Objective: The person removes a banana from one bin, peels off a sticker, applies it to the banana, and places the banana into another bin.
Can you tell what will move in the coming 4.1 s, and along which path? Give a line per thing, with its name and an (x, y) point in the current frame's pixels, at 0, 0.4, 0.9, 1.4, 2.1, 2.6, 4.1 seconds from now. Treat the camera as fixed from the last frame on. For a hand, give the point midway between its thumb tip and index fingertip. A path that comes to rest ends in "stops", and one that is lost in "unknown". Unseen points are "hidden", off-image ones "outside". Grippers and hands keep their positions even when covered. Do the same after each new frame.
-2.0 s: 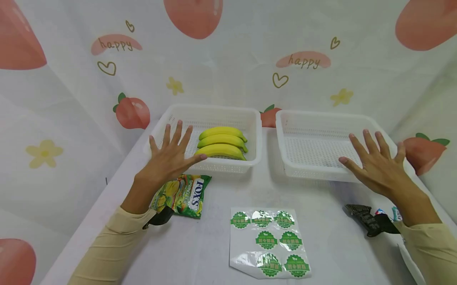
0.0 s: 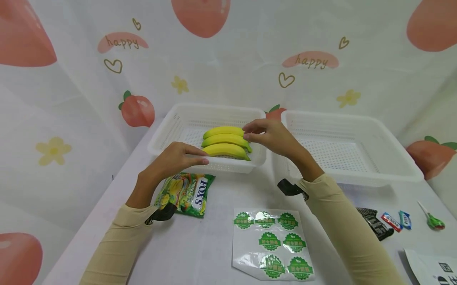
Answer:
yellow banana: (226, 150) (226, 150) (226, 150) (226, 150) (226, 150) (225, 151) (230, 128)
right hand: (242, 135) (229, 129) (227, 135) (225, 140) (226, 144) (228, 149) (241, 132)

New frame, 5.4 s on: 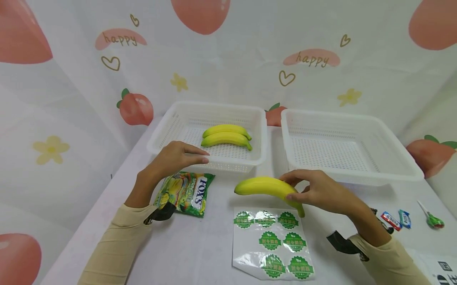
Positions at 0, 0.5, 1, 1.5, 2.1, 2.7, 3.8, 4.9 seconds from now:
left hand: (205, 160) (205, 160) (206, 159) (210, 160) (245, 209) (242, 224) (241, 221) (246, 212)
right hand: (280, 192) (282, 195) (279, 190) (279, 191) (279, 190) (279, 190) (266, 207) (247, 220)

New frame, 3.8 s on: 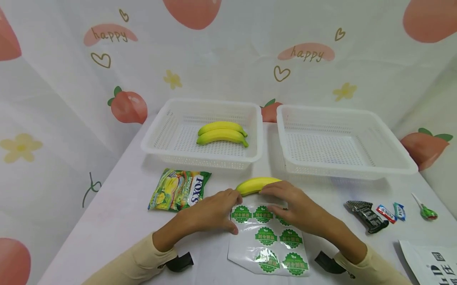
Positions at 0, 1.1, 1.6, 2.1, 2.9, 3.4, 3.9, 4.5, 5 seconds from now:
round green sticker: (241, 214) (245, 211) (244, 212) (246, 208) (256, 197) (255, 200) (261, 194) (266, 183) (266, 185)
left hand: (239, 219) (243, 209) (244, 211) (244, 217) (251, 206) (248, 205) (253, 200) (257, 186) (255, 187)
right hand: (263, 204) (244, 218) (249, 221) (254, 214) (265, 205) (263, 207) (269, 194) (274, 183) (273, 184)

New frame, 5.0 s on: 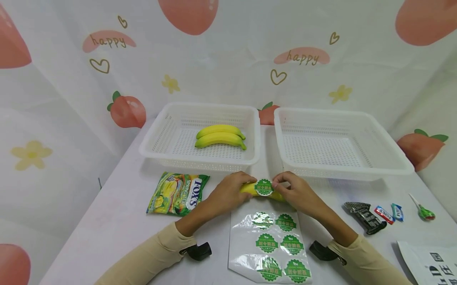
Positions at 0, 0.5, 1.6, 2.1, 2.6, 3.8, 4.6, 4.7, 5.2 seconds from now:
yellow banana: (266, 189) (266, 190) (266, 189) (266, 190) (266, 191) (268, 193) (269, 195) (270, 196) (292, 196)
round green sticker: (264, 187) (264, 187) (263, 188) (263, 189) (263, 190) (265, 191) (268, 193) (269, 194) (293, 194)
left hand: (253, 189) (259, 185) (261, 189) (261, 191) (261, 192) (266, 186) (290, 163) stops
right hand: (271, 186) (269, 188) (264, 190) (264, 191) (265, 192) (278, 196) (279, 197) (281, 197) (306, 199)

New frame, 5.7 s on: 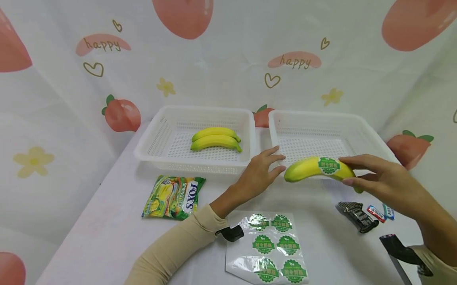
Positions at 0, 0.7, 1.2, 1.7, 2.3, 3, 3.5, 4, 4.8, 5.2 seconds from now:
yellow banana: (324, 166) (325, 138) (316, 140) (310, 153) (311, 162) stops
round green sticker: (328, 165) (326, 136) (316, 138) (309, 150) (309, 161) stops
left hand: (284, 164) (285, 164) (285, 164) (285, 165) (285, 165) (285, 166) (285, 166) (279, 173) (201, 162) (198, 164)
right hand: (343, 173) (338, 142) (327, 143) (321, 156) (325, 164) (318, 148) (303, 155) (294, 160) (293, 164) (292, 165)

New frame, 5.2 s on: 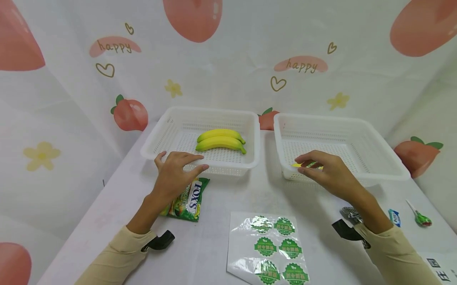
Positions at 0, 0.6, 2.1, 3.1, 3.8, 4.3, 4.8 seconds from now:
yellow banana: (221, 142) (221, 142) (221, 142) (221, 142) (218, 146) (217, 146) (216, 134)
right hand: (296, 167) (275, 152) (224, 133) (221, 138) (223, 146) (223, 147) (221, 137)

